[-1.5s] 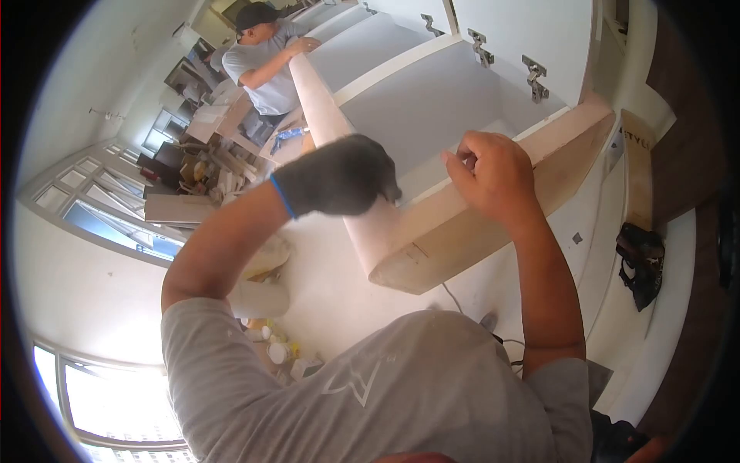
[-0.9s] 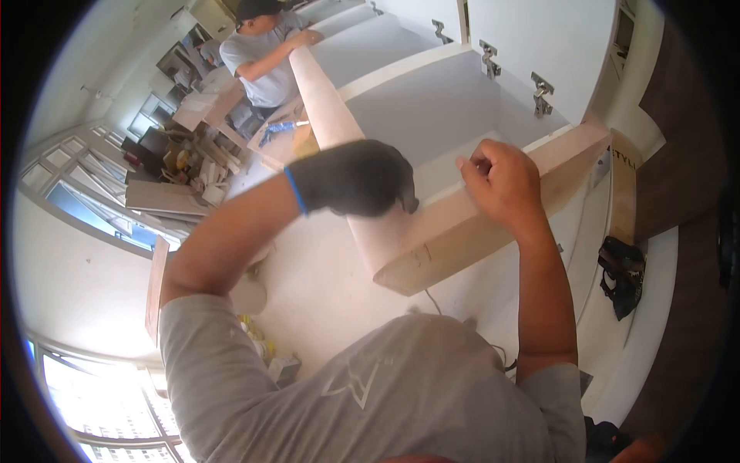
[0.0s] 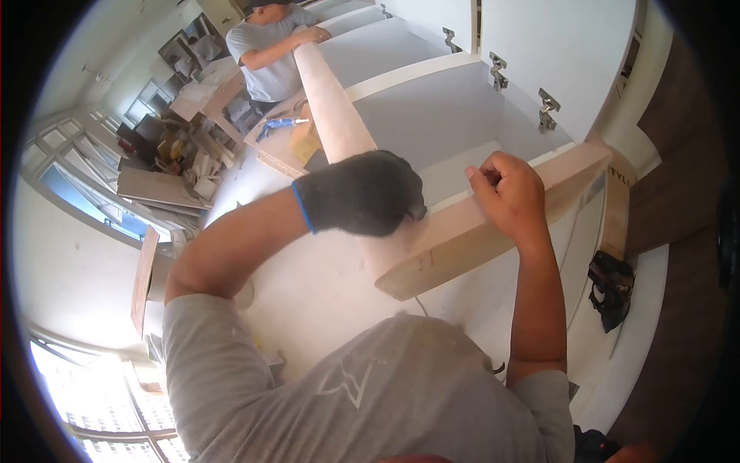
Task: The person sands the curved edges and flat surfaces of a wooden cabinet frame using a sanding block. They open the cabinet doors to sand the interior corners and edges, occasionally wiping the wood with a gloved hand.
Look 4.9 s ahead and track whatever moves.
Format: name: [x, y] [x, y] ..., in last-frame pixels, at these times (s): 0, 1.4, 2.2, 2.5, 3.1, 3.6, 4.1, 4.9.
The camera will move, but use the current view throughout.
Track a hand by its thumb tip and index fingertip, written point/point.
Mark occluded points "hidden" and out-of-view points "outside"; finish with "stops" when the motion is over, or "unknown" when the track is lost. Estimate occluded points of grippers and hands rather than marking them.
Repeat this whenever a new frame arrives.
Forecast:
dark folded sandpaper: [417, 213] [366, 187] hidden hidden hidden [336, 123] [340, 156] [350, 181]
left hand: [391, 215]/[411, 214] [400, 239]/[422, 217] [379, 200]/[394, 181] [366, 160]/[382, 139] [343, 117]/[352, 105] [347, 161]/[359, 142] [337, 177]/[347, 151] [321, 204]/[351, 168]
right hand: [472, 172]/[489, 181] [472, 174]/[489, 183] [478, 175]/[492, 181] [470, 168]/[491, 177] [479, 168]/[499, 182] [488, 163]/[504, 172] [356, 176]/[357, 153] [373, 182]/[385, 180]

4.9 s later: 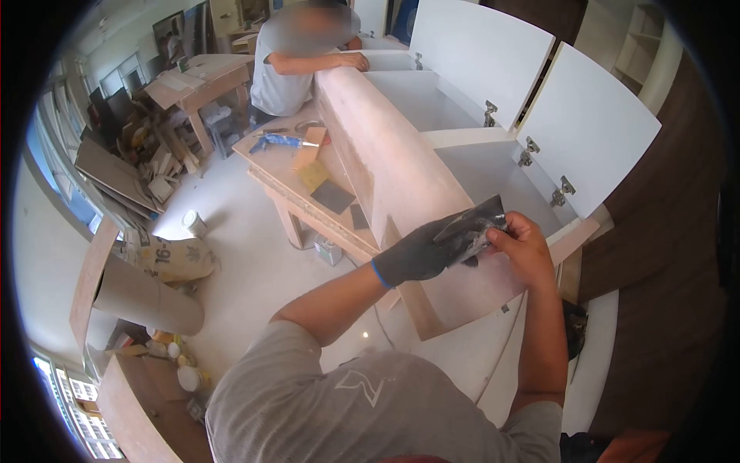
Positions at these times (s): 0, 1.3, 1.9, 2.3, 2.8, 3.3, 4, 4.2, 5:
dark folded sandpaper: [474, 229] [490, 234] [480, 207] hidden hidden hidden hidden hidden hidden
left hand: [469, 247]/[484, 220] [467, 262]/[494, 230] [470, 237]/[485, 209] [491, 291]/[523, 269] [462, 264]/[500, 238] [453, 255]/[489, 225] [428, 192]/[458, 180] [436, 208]/[473, 193] [417, 170]/[449, 165]
right hand: [486, 233]/[491, 233] [513, 238]/[520, 241] [542, 218]/[546, 220] [534, 221]/[538, 227] [533, 220]/[537, 224] [532, 220]/[536, 224] [533, 224]/[539, 227] [534, 224]/[541, 227] [541, 227]/[547, 227]

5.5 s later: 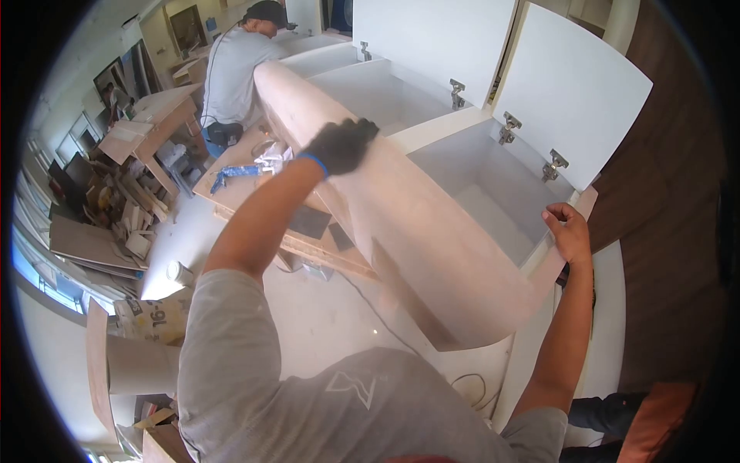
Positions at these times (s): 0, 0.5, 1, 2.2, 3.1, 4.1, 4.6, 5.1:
dark folded sandpaper: hidden hidden hidden [498, 341] [500, 238] [414, 187] [434, 207] [486, 259]
left hand: [357, 146]/[374, 127] [402, 201]/[435, 178] [389, 193]/[425, 167] [487, 366]/[517, 331] [465, 266]/[477, 209] [380, 127]/[367, 121] stops
right hand: [545, 215]/[549, 211] [542, 215]/[547, 212] [540, 214]/[542, 209] [549, 296]/[560, 257] [533, 291]/[513, 248] [423, 219]/[412, 183] [439, 239]/[427, 204] [490, 301]/[487, 248]

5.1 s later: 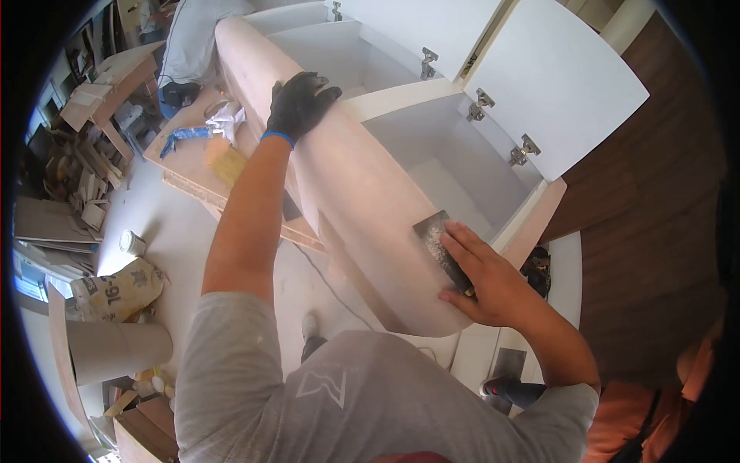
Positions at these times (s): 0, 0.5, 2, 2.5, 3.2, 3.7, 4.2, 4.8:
dark folded sandpaper: [443, 247] [380, 171] [310, 99] [303, 92] [305, 115] [307, 108] [302, 93] [407, 247]
left hand: [331, 93]/[328, 87] [337, 96]/[327, 86] [303, 81]/[310, 72] [276, 89]/[290, 76] [240, 329]/[242, 330] [259, 315]/[259, 317] [261, 325]/[258, 327] [281, 318]/[280, 319]
right hand: [444, 293]/[444, 236] [388, 209]/[391, 166] [307, 117]/[316, 88] [302, 108]/[315, 80] [305, 139]/[312, 102] [301, 129]/[315, 96] [297, 109]/[314, 85] [406, 287]/[414, 234]

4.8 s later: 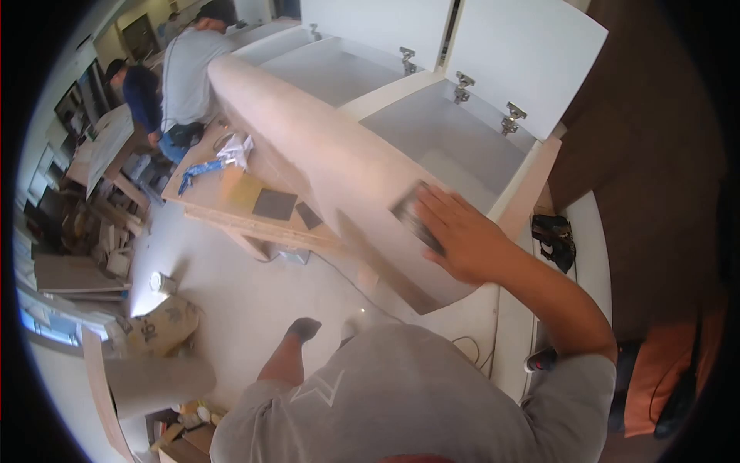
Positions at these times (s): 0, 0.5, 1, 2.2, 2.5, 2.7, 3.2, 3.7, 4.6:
dark folded sandpaper: [416, 215] [422, 225] [395, 212] [286, 106] [298, 121] [291, 110] [309, 122] [305, 119] [290, 108]
left hand: [318, 324]/[317, 326] [345, 326]/[340, 328] [303, 188]/[304, 181] [287, 78]/[292, 74] stops
right hand: [423, 252]/[420, 203] [432, 257]/[426, 211] [407, 242]/[397, 197] [287, 125]/[294, 97] [296, 140]/[303, 110] [288, 131]/[298, 102] [300, 150]/[310, 114] [295, 144]/[310, 111] [287, 123]/[298, 97]

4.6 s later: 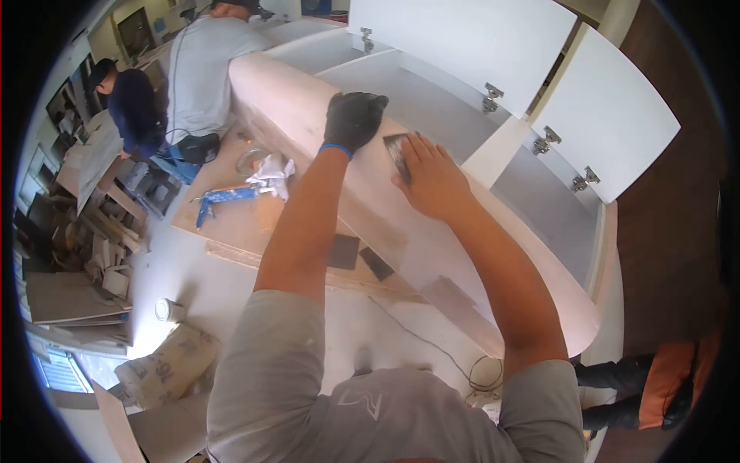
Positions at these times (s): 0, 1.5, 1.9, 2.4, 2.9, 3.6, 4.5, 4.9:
dark folded sandpaper: [399, 155] [457, 202] [420, 176] [500, 236] [592, 340] [545, 275] [421, 155] [414, 148]
left hand: [376, 107]/[379, 105] [374, 106]/[379, 101] [372, 106]/[379, 102] [377, 108]/[380, 100] [460, 327]/[469, 298] [526, 299]/[563, 252] [413, 174]/[426, 143] [408, 165]/[419, 134]
right hand: [396, 177]/[408, 141] [452, 226]/[462, 185] [419, 200]/[429, 160] [491, 261]/[512, 223] [579, 357]/[598, 333] [578, 320]/[589, 291] [573, 309]/[583, 280] [574, 312]/[583, 283]

